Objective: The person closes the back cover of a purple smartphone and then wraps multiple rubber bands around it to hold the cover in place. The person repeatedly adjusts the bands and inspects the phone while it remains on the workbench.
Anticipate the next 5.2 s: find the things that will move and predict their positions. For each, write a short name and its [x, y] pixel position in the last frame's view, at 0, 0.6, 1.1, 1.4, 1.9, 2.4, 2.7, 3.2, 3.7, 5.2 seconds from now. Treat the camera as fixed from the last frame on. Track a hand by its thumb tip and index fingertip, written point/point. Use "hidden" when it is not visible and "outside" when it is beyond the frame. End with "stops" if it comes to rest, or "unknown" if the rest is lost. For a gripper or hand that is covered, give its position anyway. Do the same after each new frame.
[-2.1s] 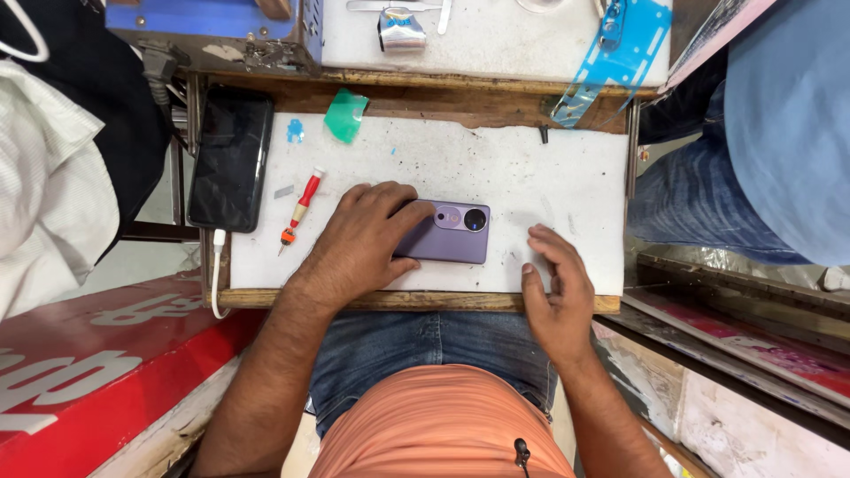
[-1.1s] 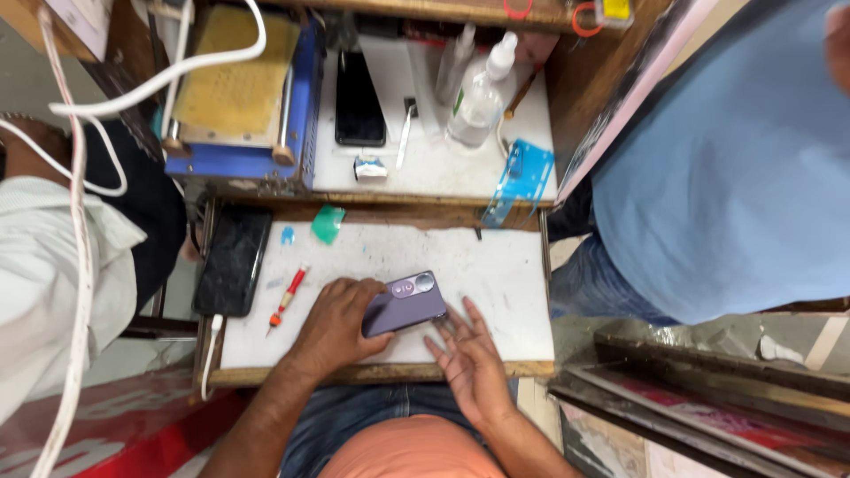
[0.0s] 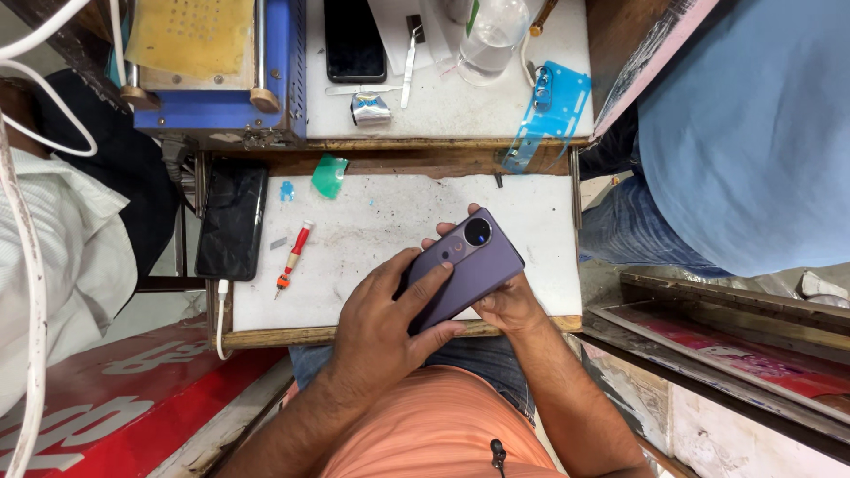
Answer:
purple smartphone: [456, 272] [468, 271] [464, 267] [461, 268] [449, 271] [453, 276] [456, 278] [455, 289] [461, 288] [448, 283]
left hand: [461, 333]/[445, 264] [472, 333]/[457, 267] [466, 326]/[454, 262] [461, 328]/[454, 266] [444, 308]/[454, 268] [449, 309]/[461, 279] [454, 312]/[463, 280] [427, 288]/[423, 279] [428, 299]/[422, 284] [415, 284]/[409, 264]
right hand: [480, 302]/[471, 209] [490, 303]/[479, 210] [485, 297]/[477, 210] [482, 299]/[473, 212] [495, 258]/[479, 217] [496, 261]/[496, 236] [501, 263]/[500, 239] [500, 272]/[498, 247] [488, 292]/[495, 271] [486, 257]/[493, 240]

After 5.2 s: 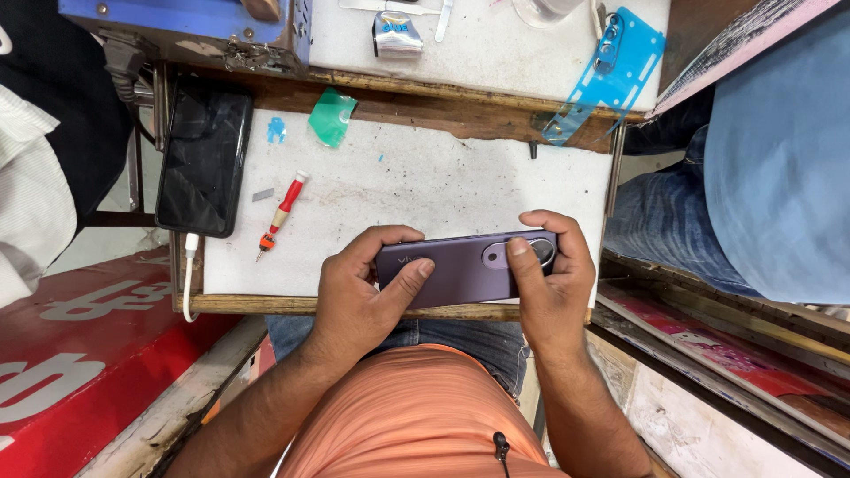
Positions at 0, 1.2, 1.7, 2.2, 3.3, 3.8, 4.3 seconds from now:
purple smartphone: [466, 268] [443, 243] [456, 279] [446, 273] [472, 284] [459, 305] [446, 246]
left hand: [428, 267]/[420, 240] [432, 245]/[437, 227] [436, 258]/[452, 236] [428, 252]/[445, 227] [466, 312]/[446, 290] [465, 253]/[451, 279] [441, 223]/[449, 203]
right hand: [513, 241]/[522, 221] [479, 249]/[469, 225] [499, 273]/[478, 243] [492, 276]/[479, 244] [528, 267]/[496, 256] [514, 230]/[489, 240] [488, 237]/[459, 214]

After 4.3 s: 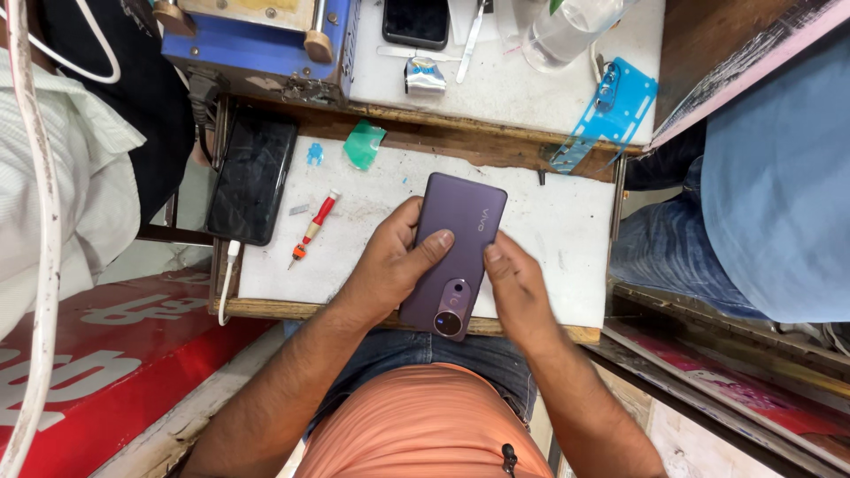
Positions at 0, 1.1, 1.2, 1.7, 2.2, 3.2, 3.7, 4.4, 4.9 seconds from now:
purple smartphone: [453, 256] [463, 269] [476, 292] [450, 261] [440, 237] [450, 257] [458, 258] [475, 253] [469, 253]
left hand: [449, 233]/[456, 218] [474, 251]/[474, 228] [485, 266]/[490, 250] [443, 226]/[466, 214] [414, 225]/[428, 194] [429, 253]/[438, 220] [466, 253]/[457, 240] [465, 264]/[451, 251] [461, 273]/[457, 250]
right hand: [490, 248]/[464, 230] [528, 199]/[530, 146] [562, 165]/[544, 132] [571, 244]/[562, 246] [475, 297]/[478, 261] [476, 289]/[485, 267] [493, 273]/[462, 264] [501, 260]/[494, 244] [497, 255]/[497, 238]

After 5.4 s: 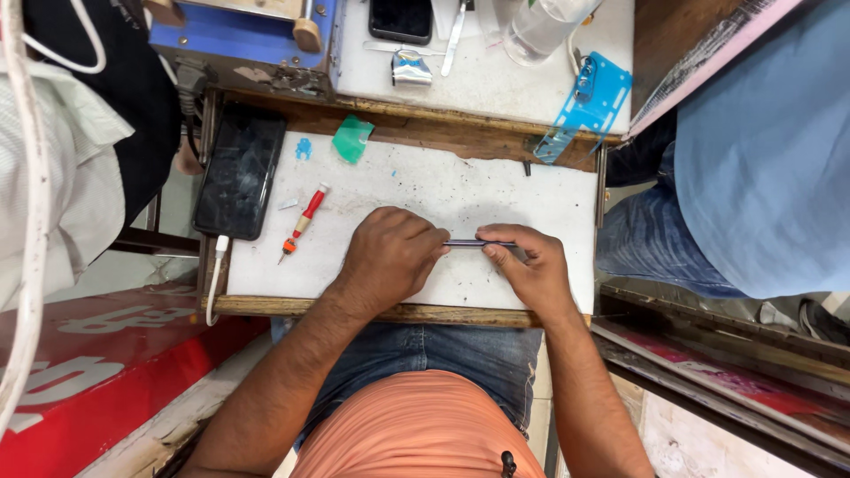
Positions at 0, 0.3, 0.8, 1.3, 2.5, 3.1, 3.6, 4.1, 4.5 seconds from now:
purple smartphone: [452, 244] [450, 241] [442, 240] [440, 241] [454, 267] [448, 277] [445, 280] [447, 286] [460, 296]
left hand: [443, 252]/[444, 237] [434, 251]/[426, 233] [412, 245]/[409, 232] [432, 247]/[426, 238] [459, 272]/[465, 267] [455, 282]/[460, 276] [457, 285]/[458, 281] [457, 287]/[463, 285] [471, 300]/[470, 279]
right hand: [485, 248]/[482, 234] [488, 246]/[482, 234] [477, 247]/[483, 237] [451, 251]/[453, 237] [520, 180]/[496, 212] [467, 229]/[465, 213] [446, 236]/[471, 227] [501, 194]/[479, 208] [487, 164]/[464, 144]

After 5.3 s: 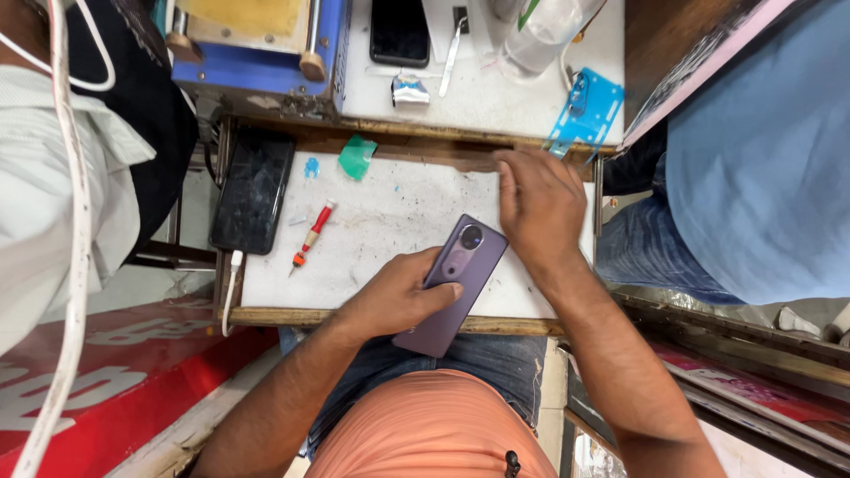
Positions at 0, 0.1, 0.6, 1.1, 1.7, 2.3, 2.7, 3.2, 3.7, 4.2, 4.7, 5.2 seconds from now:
purple smartphone: [452, 285] [446, 285] [437, 264] [426, 238] [419, 252] [442, 231] [464, 223] [455, 238] [461, 245] [472, 253] [476, 263] [463, 269]
left hand: [458, 292]/[462, 270] [452, 288]/[463, 268] [439, 259]/[449, 245] [424, 234]/[431, 226] [404, 258]/[420, 245] [440, 247]/[450, 230] [479, 269]/[466, 226] [396, 177]/[396, 161] [468, 252]/[458, 237] [463, 257]/[455, 243] [468, 261]/[471, 254] [450, 242]/[478, 240]
right hand: [503, 164]/[502, 156] [527, 175]/[530, 170] [497, 291]/[492, 295] [486, 270]/[466, 289] [460, 296]/[458, 274] [492, 257]/[470, 264] [481, 264]/[461, 239] [481, 268]/[459, 245] [490, 260]/[486, 238] [504, 260]/[502, 242] [504, 257]/[504, 225] [471, 280]/[481, 212]

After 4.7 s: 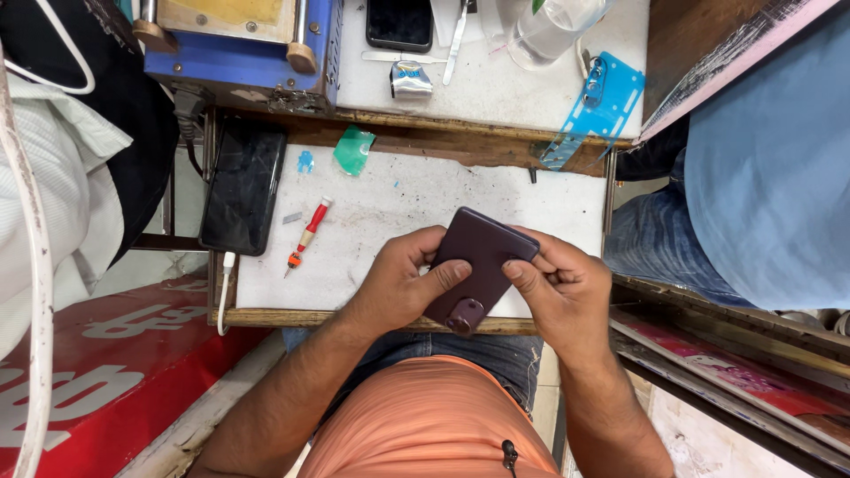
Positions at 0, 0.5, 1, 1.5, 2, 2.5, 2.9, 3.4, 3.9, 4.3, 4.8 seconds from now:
purple smartphone: [478, 270] [465, 279] [474, 266] [471, 263] [456, 261] [444, 263] [444, 261] [427, 260] stops
red and orange screwdriver: [308, 235] [308, 235] [308, 235] [308, 235] [308, 235] [308, 235] [308, 235] [308, 235] [334, 217] [516, 164] [638, 85]
left hand: [469, 267]/[473, 258] [451, 250]/[481, 245] [463, 262]/[477, 246] [467, 272]/[459, 257] [456, 276]/[440, 272] [447, 272]/[431, 265] [451, 266]/[434, 258] [434, 260]/[416, 250] [346, 220]/[328, 219] [529, 172]/[530, 159] [307, 168]/[300, 157]
right hand: [508, 266]/[509, 230] [472, 292]/[485, 218] [500, 269]/[496, 244] [512, 258]/[504, 237] [499, 249]/[480, 249] [475, 262]/[471, 244] [524, 232]/[521, 223] [458, 254]/[456, 240] [465, 257]/[463, 246] stops

